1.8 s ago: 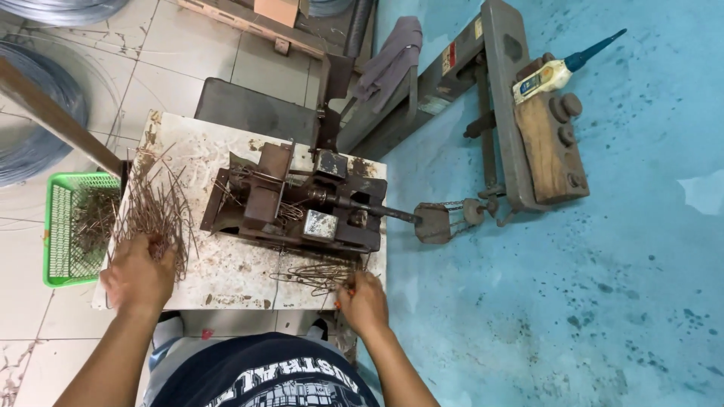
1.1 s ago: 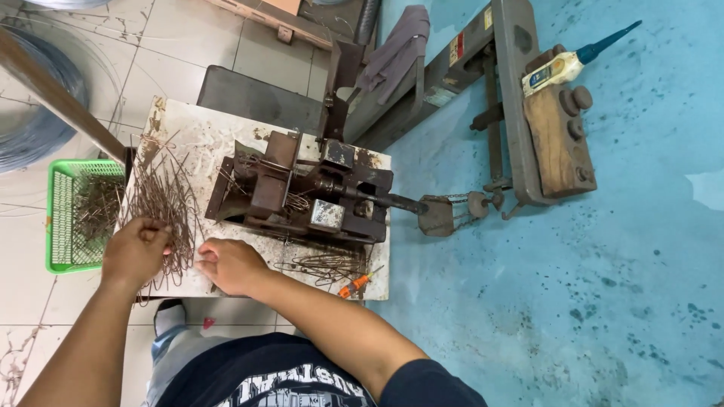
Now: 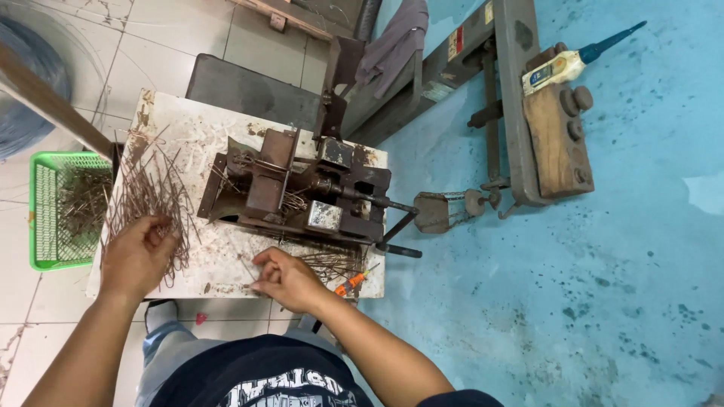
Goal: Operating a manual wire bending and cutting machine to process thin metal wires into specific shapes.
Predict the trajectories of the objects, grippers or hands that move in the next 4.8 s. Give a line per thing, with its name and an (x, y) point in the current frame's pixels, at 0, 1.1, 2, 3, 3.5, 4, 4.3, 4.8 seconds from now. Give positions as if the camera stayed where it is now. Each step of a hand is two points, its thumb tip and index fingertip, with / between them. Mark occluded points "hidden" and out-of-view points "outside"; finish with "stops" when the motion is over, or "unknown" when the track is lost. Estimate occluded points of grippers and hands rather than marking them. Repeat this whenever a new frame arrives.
thin hairpin-shaped wire: (181, 243) (314, 243) (315, 245) (319, 198) (311, 183) (304, 184) hidden hidden
left hand: (177, 235)/(168, 224) (312, 236)/(323, 229) (323, 238)/(326, 234) (290, 207)/(296, 197) (290, 212)/(294, 181) (300, 199)/(290, 193) (281, 207)/(284, 191) (280, 207)/(285, 184)
right hand: (254, 289)/(254, 269) (310, 263)/(308, 256) (320, 257)/(307, 257) (362, 224)/(358, 229) (338, 194)/(337, 196) (308, 217)/(303, 219) (346, 240)/(342, 235) (391, 228)/(390, 227)

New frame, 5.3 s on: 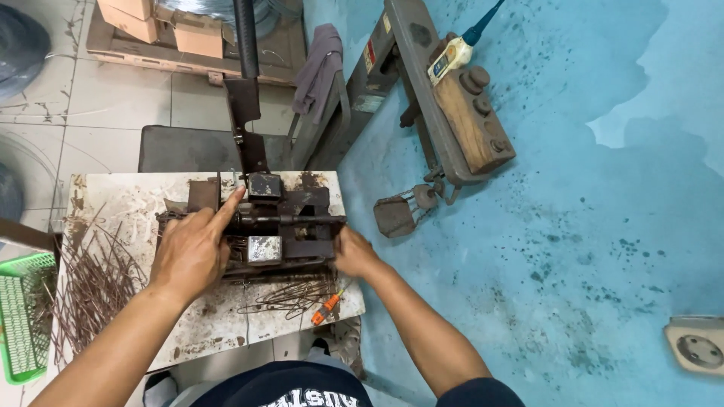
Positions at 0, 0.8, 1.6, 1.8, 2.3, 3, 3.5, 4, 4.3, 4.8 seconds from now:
black metal crank handle: (339, 230) (358, 252) (339, 216) (337, 230) (350, 186) (354, 197) (338, 250) (337, 205) (339, 251) (362, 194)
hinged metal lever with black grip: (244, 93) (251, 90) (270, 241) stops
rusty hinged cover plate: (204, 197) (203, 219) stops
left hand: (219, 246)/(234, 194) (289, 50)/(249, 17) (306, 298)/(290, 306) (306, 296)/(289, 305) (305, 301)/(289, 309) (305, 302)/(288, 312) (303, 295)/(290, 305) (305, 298)/(287, 311) (304, 296)/(289, 309) (306, 299)/(297, 304)
right hand: (337, 255)/(338, 249) (372, 301)/(367, 287) (340, 229)/(330, 192) (334, 267)/(332, 260) (389, 174)/(380, 161) (395, 202)/(390, 194) (353, 302)/(351, 288) (337, 195)/(334, 192) (355, 304)/(353, 294) (386, 182)/(383, 167)

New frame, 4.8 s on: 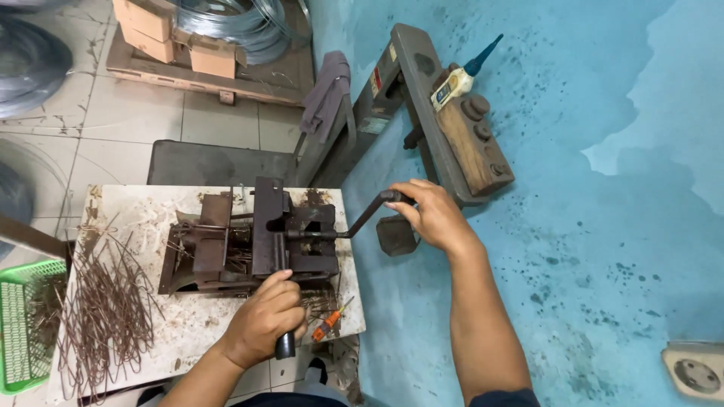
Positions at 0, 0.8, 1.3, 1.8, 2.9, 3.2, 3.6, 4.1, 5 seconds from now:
black metal crank handle: (366, 215) (386, 282) (387, 288) (377, 292) (261, 283) stops
hinged metal lever with black grip: (277, 256) (259, 122) (261, 113) stops
thin hairpin-shaped wire: hidden hidden hidden hidden hidden hidden (95, 378) (156, 348) (249, 240)
left hand: (309, 316)/(300, 320) (269, 133)/(255, 98) (235, 241)/(230, 261) (244, 237)/(238, 249) (129, 355)/(119, 357) (132, 360)/(129, 364) (100, 400)/outside (99, 369)/(95, 405) (189, 261)/(195, 271)
right hand: (389, 204)/(387, 189) (390, 321)/(387, 306) (383, 325)/(381, 315) (376, 322)/(375, 311) (188, 381)/(191, 373) (185, 385)/(191, 380) (185, 382)/(200, 373) (216, 332)/(222, 303) (313, 243)/(314, 240)

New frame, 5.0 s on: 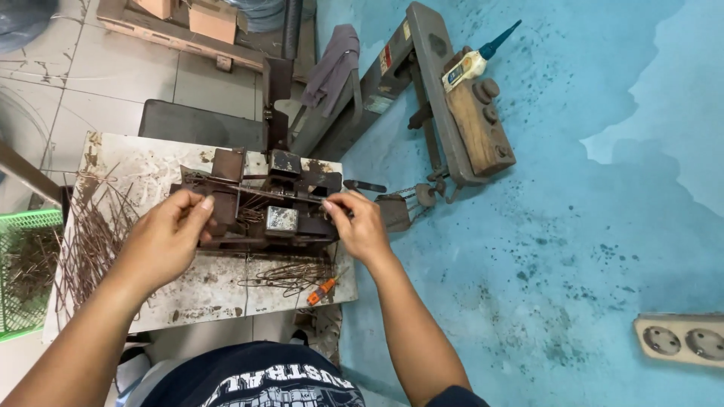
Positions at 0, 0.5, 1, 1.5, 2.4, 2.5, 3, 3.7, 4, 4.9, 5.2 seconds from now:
black metal crank handle: (354, 189) (354, 189) (354, 189) (354, 189) (365, 166) (357, 181) (354, 216) (362, 220) (365, 228) (350, 190) (351, 222)
hinged metal lever with black grip: (281, 74) (281, 74) (281, 74) (281, 74) (281, 74) (281, 74) (281, 74) (287, 72) (298, 141) (288, 213) (287, 214)
rusty hinged cover plate: (225, 187) (225, 187) (225, 187) (225, 187) (227, 167) (228, 168) (233, 170) (222, 193) stops
left hand: (210, 206)/(212, 218) (244, 217)/(243, 186) (255, 210)/(249, 188) (242, 199)/(241, 202) (244, 214)/(256, 169) (244, 214)/(257, 171) (263, 177)/(249, 141) (323, 8)/(313, 6) (346, 111)/(316, 126) (321, 261)/(307, 271) (319, 261)/(304, 271)
right hand: (326, 203)/(325, 201) (303, 197)/(300, 198) (301, 201)/(300, 200) (274, 252)/(273, 240) (351, 209)/(360, 166) (351, 217)/(349, 179) (330, 264)/(334, 249) (331, 264)/(337, 257) (352, 279)/(351, 281) (346, 187)/(341, 188) (351, 275)/(355, 274)

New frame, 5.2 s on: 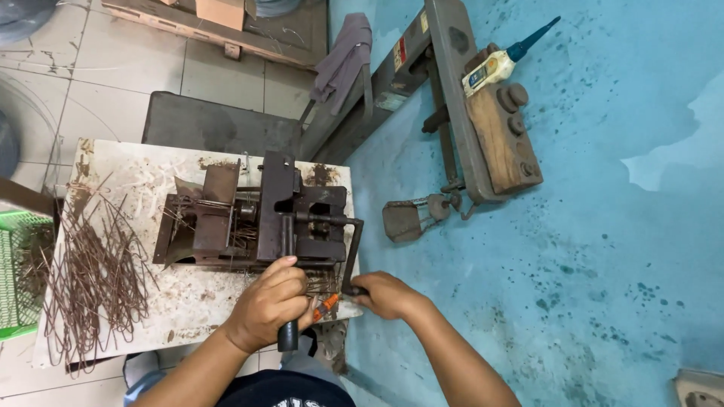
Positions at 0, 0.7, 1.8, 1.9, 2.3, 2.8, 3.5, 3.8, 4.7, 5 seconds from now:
black metal crank handle: (352, 256) (353, 212) (359, 258) (377, 244) (354, 209) (385, 230) (353, 237) (381, 250) (389, 275) (385, 273)
hinged metal lever with black grip: (283, 240) (285, 239) (285, 239) (285, 237) (285, 240) (287, 237) (286, 235) (283, 239) (287, 110) (281, 87)
left hand: (315, 300)/(298, 311) (315, 303)/(300, 309) (315, 298)/(297, 309) (316, 296)/(297, 306) (317, 301)/(294, 313) (317, 297)/(298, 309) (318, 297)/(300, 307) (314, 301)/(301, 310) (333, 89)/(308, 72) (293, 108)/(283, 46)
right hand: (354, 300)/(358, 298) (351, 207)/(348, 206) (369, 313)/(367, 303) (405, 292)/(398, 286) (351, 193)/(347, 192) (424, 263)/(411, 254) (348, 279)/(351, 273) (408, 292)/(400, 279) (390, 292)/(401, 318) (383, 289)/(391, 313)

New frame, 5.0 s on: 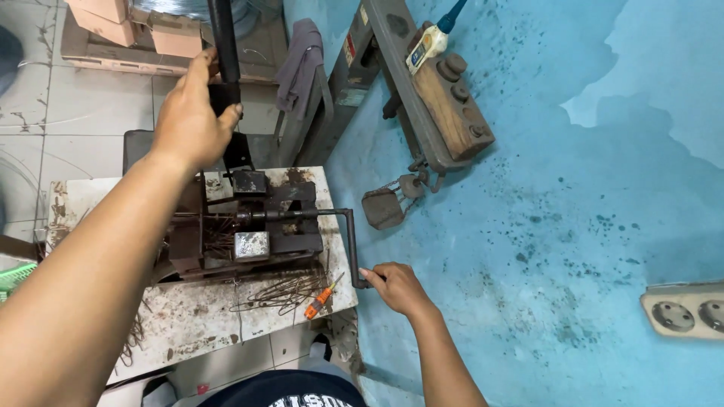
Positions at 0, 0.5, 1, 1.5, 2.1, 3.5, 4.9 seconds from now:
black metal crank handle: (352, 248) (350, 247) (353, 249) (346, 248) (323, 215) stops
thin hairpin-shaped wire: hidden hidden hidden hidden hidden (119, 376) (233, 305)
left hand: (235, 109)/(213, 53) (212, 222)/(212, 227) (216, 214)/(211, 226) (204, 209)/(201, 194) (120, 341)/(97, 342) (96, 389)/(110, 387) (226, 302)/(237, 297)
right hand: (364, 269)/(377, 291) (361, 270)/(374, 291) (365, 272)/(377, 294) (358, 276)/(361, 281) (212, 342)/(216, 332) (149, 391)/(118, 345) (249, 312)/(235, 323)

